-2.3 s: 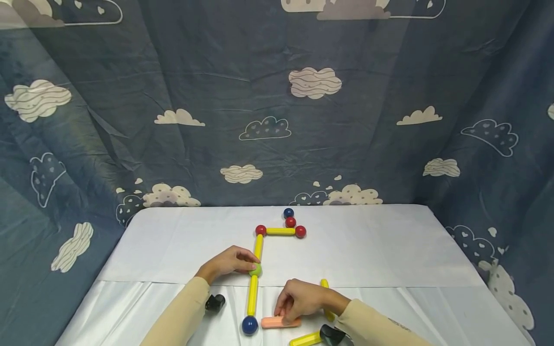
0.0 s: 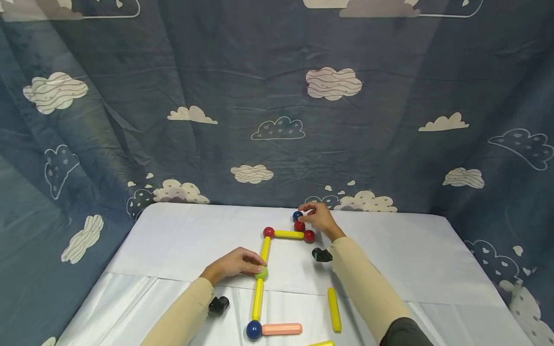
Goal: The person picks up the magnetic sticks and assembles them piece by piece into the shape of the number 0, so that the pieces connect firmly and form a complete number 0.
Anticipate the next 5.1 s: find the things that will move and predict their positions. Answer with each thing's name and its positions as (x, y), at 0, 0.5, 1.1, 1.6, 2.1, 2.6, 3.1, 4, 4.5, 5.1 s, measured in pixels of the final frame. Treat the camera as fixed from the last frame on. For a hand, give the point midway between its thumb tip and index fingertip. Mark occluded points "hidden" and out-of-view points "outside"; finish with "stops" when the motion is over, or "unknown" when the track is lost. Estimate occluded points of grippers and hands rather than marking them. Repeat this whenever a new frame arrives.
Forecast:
blue magnetic ball: (298, 216) (298, 216) (297, 217) (298, 217) (297, 218) (301, 215) (313, 229) (314, 312) (310, 325) (310, 329)
left hand: (273, 267) (273, 266) (268, 267) (267, 319) (267, 326) stops
right hand: (306, 214) (303, 213) (302, 214) (302, 214) (302, 215) (306, 211) (318, 227) (316, 315) (313, 328) (314, 329)

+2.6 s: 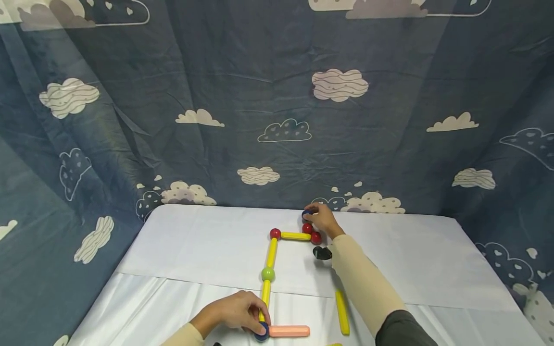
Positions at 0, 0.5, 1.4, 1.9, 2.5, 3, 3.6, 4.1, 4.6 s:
blue magnetic ball: (307, 216) (319, 230) (321, 314) (317, 327) stops
yellow magnetic stick: (342, 312) (342, 312) (342, 312) (342, 312) (342, 312) (342, 312) (342, 312) (348, 320) (330, 302)
right hand: (313, 213) (324, 229) (324, 318) (320, 330) (321, 331) (325, 322) (345, 299) (341, 299) (327, 284)

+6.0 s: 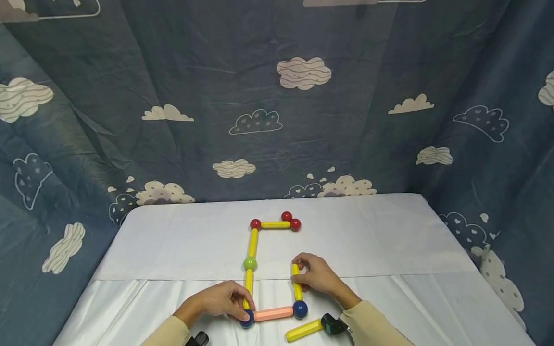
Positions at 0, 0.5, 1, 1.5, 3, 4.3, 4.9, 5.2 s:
red magnetic ball: (287, 216) (287, 216) (287, 216) (286, 216) (288, 211) (295, 257) stops
left hand: (259, 312) (260, 313) (260, 313) (259, 311) (314, 307) stops
right hand: (299, 270) (301, 265) (300, 216) (292, 213) (295, 208) (301, 254) (320, 276) (328, 317)

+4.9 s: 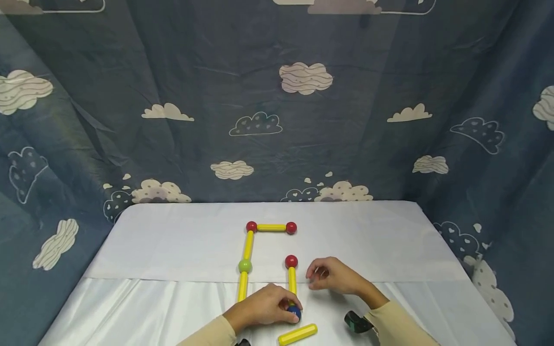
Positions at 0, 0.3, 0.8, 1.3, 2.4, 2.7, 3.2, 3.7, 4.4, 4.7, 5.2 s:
yellow magnetic stick: (298, 334) (298, 334) (301, 337) (328, 305) (304, 245) (298, 245) (292, 240) stops
left hand: (308, 313) (308, 313) (307, 313) (307, 313) (307, 313) (307, 313) (307, 313) (307, 313) (304, 302) (270, 241) (262, 224)
right hand: (315, 281) (321, 322) (317, 331) (342, 306) (310, 245) (305, 242) (299, 238) stops

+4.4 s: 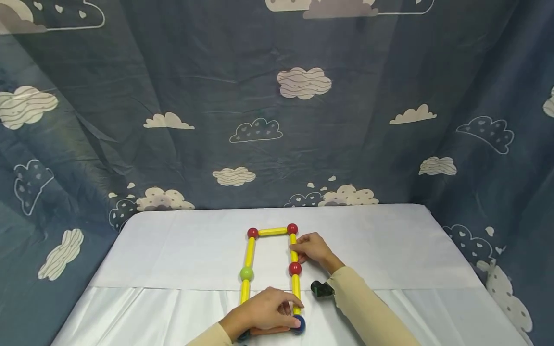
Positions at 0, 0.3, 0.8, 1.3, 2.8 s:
left hand: (308, 311) (273, 248) (265, 230) (264, 228) (254, 299)

